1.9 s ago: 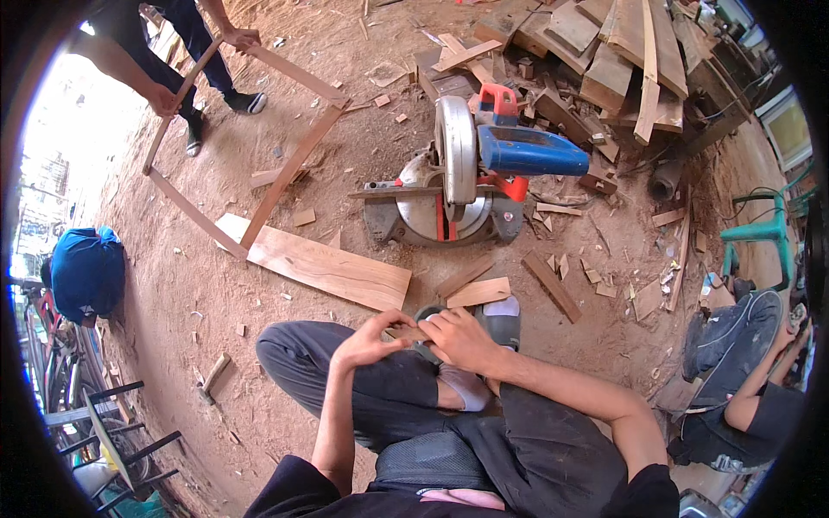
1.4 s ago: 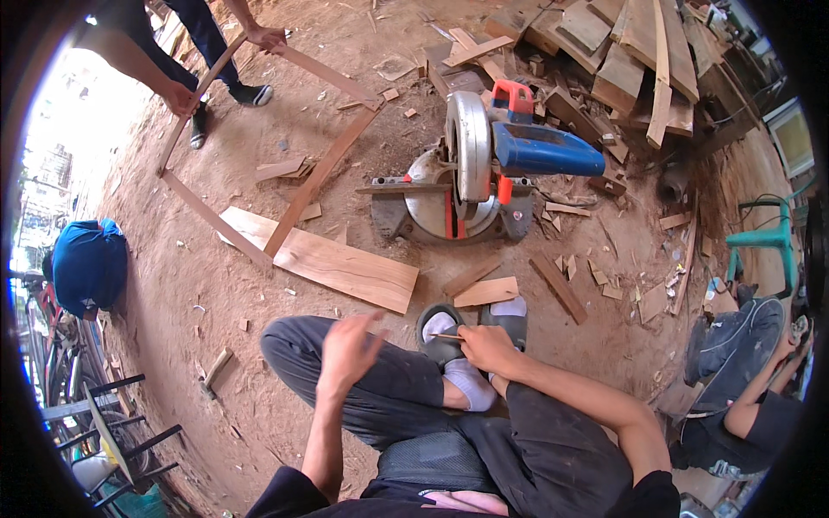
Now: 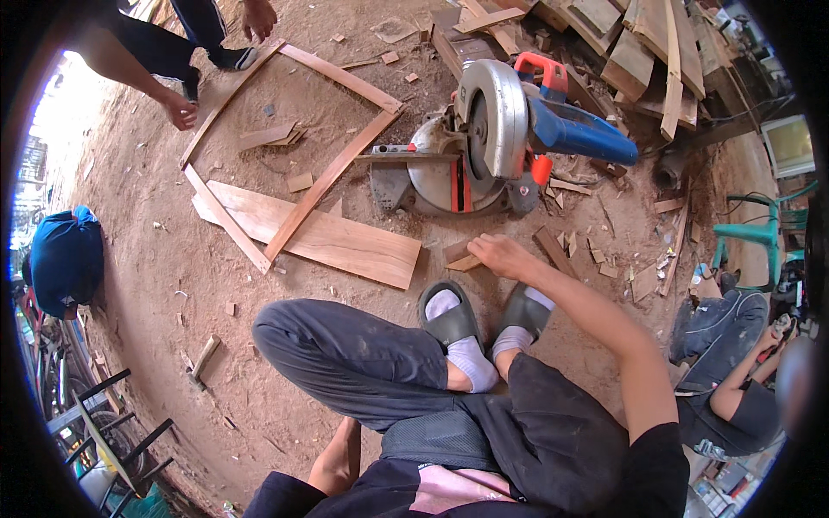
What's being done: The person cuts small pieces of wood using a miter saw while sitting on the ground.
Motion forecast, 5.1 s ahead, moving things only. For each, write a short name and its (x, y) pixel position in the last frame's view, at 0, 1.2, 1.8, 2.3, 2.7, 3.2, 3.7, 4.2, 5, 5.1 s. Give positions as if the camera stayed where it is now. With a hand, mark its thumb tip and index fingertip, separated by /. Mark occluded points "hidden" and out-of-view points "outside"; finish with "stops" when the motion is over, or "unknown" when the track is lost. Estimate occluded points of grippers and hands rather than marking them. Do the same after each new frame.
light angle-cut wood piece: (466, 262) (453, 255) (451, 262) (453, 257) (457, 255) (457, 262) (487, 282) (516, 304) (517, 238) (513, 248)
short brown wood slat: (457, 250) hidden hidden hidden hidden hidden hidden hidden (444, 288) (454, 274)
left hand: (368, 367)/(366, 361) (372, 361)/(374, 356) (399, 400)/(404, 394) (405, 399)/(408, 391) (383, 405)/(384, 395) (321, 390)/(322, 380) (384, 290)/(390, 274) (442, 317)/(455, 287) (437, 305)/(435, 283) (448, 295)/(445, 275)
right hand: (484, 257)/(477, 251) (464, 268)/(458, 245) (459, 274)/(456, 254) (459, 266)/(462, 251) (462, 265)/(462, 248) (466, 276)/(460, 256) (507, 295)/(500, 272) (522, 313)/(517, 295) (509, 255)/(510, 253) (513, 261)/(515, 253)

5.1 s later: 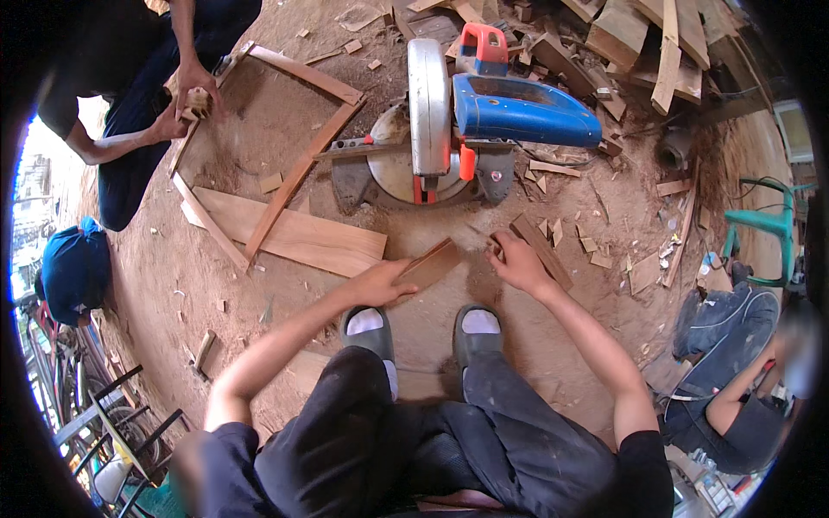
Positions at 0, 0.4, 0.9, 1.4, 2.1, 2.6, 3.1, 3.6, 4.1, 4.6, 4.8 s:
light angle-cut wood piece: (486, 238) (484, 250) (474, 237) (473, 251) (465, 246) (466, 243) (464, 247) (441, 270) (432, 249) (411, 244) (408, 238)
short brown wood slat: (429, 265) (435, 263) (410, 239) (425, 251) (433, 280) (416, 273) (434, 279) (432, 284) (430, 277) (427, 279) (447, 278)
left hand: (416, 290)/(416, 268) (426, 284)/(423, 265) (412, 266)/(410, 244) (413, 284)/(404, 256) (422, 288)/(425, 269) (398, 284)/(412, 272) (416, 283)/(420, 270) (418, 276)/(424, 249) (409, 271)/(403, 263) (403, 259)/(398, 248) (404, 259)/(395, 242)
right hand: (488, 253)/(491, 243) (491, 263)/(488, 250) (484, 249)/(476, 241) (482, 258)/(479, 248) (492, 270)/(488, 244) (487, 244)/(491, 242) (488, 254)/(488, 249) (472, 274)/(466, 268) (456, 293)/(455, 271) (456, 290)/(454, 276) (481, 280)/(476, 268)

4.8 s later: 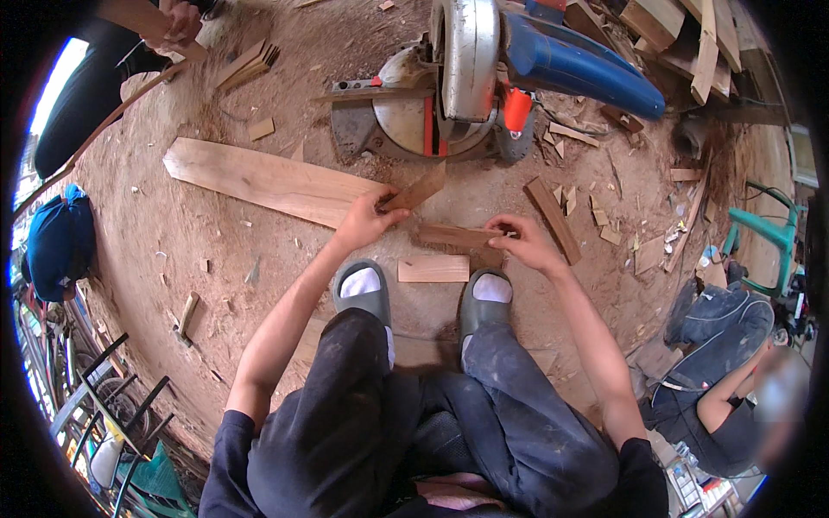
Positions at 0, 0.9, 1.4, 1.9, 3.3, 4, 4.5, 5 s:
light angle-cut wood piece: (416, 192) (394, 211) (411, 221) (427, 231) hidden (429, 254) stops
short brown wood slat: (457, 238) (439, 220) (441, 235) (455, 240) (495, 218) (511, 216) (513, 216) (499, 221)
left hand: (411, 214)/(401, 195) (418, 232)/(420, 203) (412, 252)/(416, 213) (415, 257)/(428, 219) (408, 276)/(415, 250) (412, 274)/(421, 245) stops
right hand: (492, 243)/(487, 230) (476, 228)/(470, 218) (469, 248)/(468, 226) (488, 246)/(481, 224) (525, 222)/(520, 199) (524, 222)/(521, 199) (528, 220)/(522, 198) (521, 212)/(520, 193)

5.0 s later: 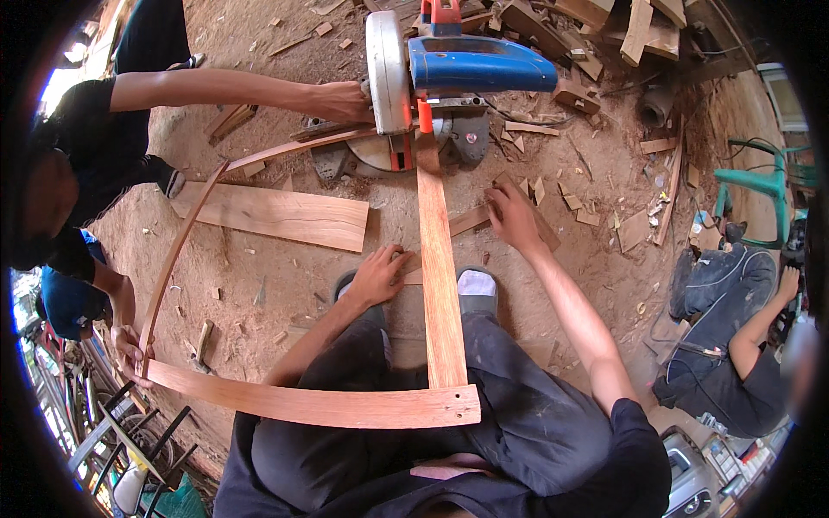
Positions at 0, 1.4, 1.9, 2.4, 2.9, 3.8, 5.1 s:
light angle-cut wood piece: (411, 263) (416, 245) (417, 250) (411, 212) (420, 246) (416, 239) (416, 239)
short brown wood slat: (469, 220) (431, 229) (432, 234) (462, 190) (454, 207) (397, 173) (388, 145)
left hand: (399, 280)/(409, 252) (414, 255)/(418, 240) (416, 254)/(420, 240) (395, 227)/(396, 206) (403, 250)/(414, 227) (390, 196)/(381, 171) (388, 163)/(376, 143)
right hand: (491, 209)/(487, 192) (438, 244)/(444, 220) (441, 247)/(442, 220) (463, 213)/(470, 182) (470, 203)/(470, 183) (490, 163)/(495, 136) (485, 131)/(476, 89)

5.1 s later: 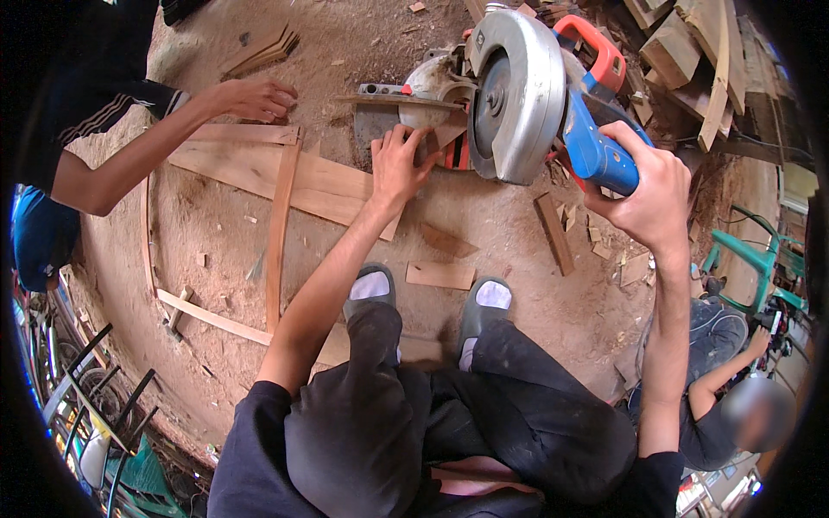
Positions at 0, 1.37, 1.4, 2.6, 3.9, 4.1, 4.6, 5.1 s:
blue and orange miter saw: (544, 98) (528, 120) (529, 121) (520, 126) stops
right hand: (591, 183)/(600, 141) (541, 219)/(548, 192) (542, 219)/(549, 192) (539, 219)/(544, 209) (528, 222)/(538, 208) stops

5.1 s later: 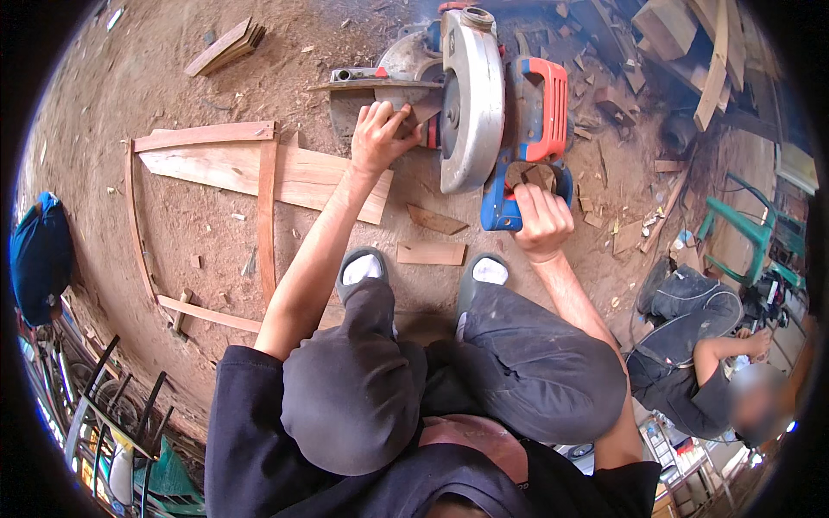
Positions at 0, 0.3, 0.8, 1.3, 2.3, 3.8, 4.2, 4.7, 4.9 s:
blue and orange miter saw: (497, 105) (496, 104) (495, 105) (495, 104) (495, 102) (520, 71) (522, 69) (531, 84) (547, 91)
short brown wood slat: (424, 110) (425, 108) (424, 108) (426, 107) (421, 110) (475, 184) (478, 211) (465, 190) (468, 190)
left hand: (418, 128)/(409, 107) (418, 126)/(410, 105) (418, 126)/(410, 105) (420, 124)/(408, 107) (419, 123)/(409, 104) (463, 200)/(466, 179) (466, 223)/(470, 204) (458, 205)/(457, 184) (460, 204)/(458, 183)
right hand: (514, 200)/(521, 188) (514, 199)/(519, 188) (514, 201)/(517, 187) (512, 199)/(514, 186) (510, 192)/(511, 183) (592, 129)/(611, 93) (585, 127)/(602, 96) (597, 127)/(610, 94) (612, 121)/(623, 100)

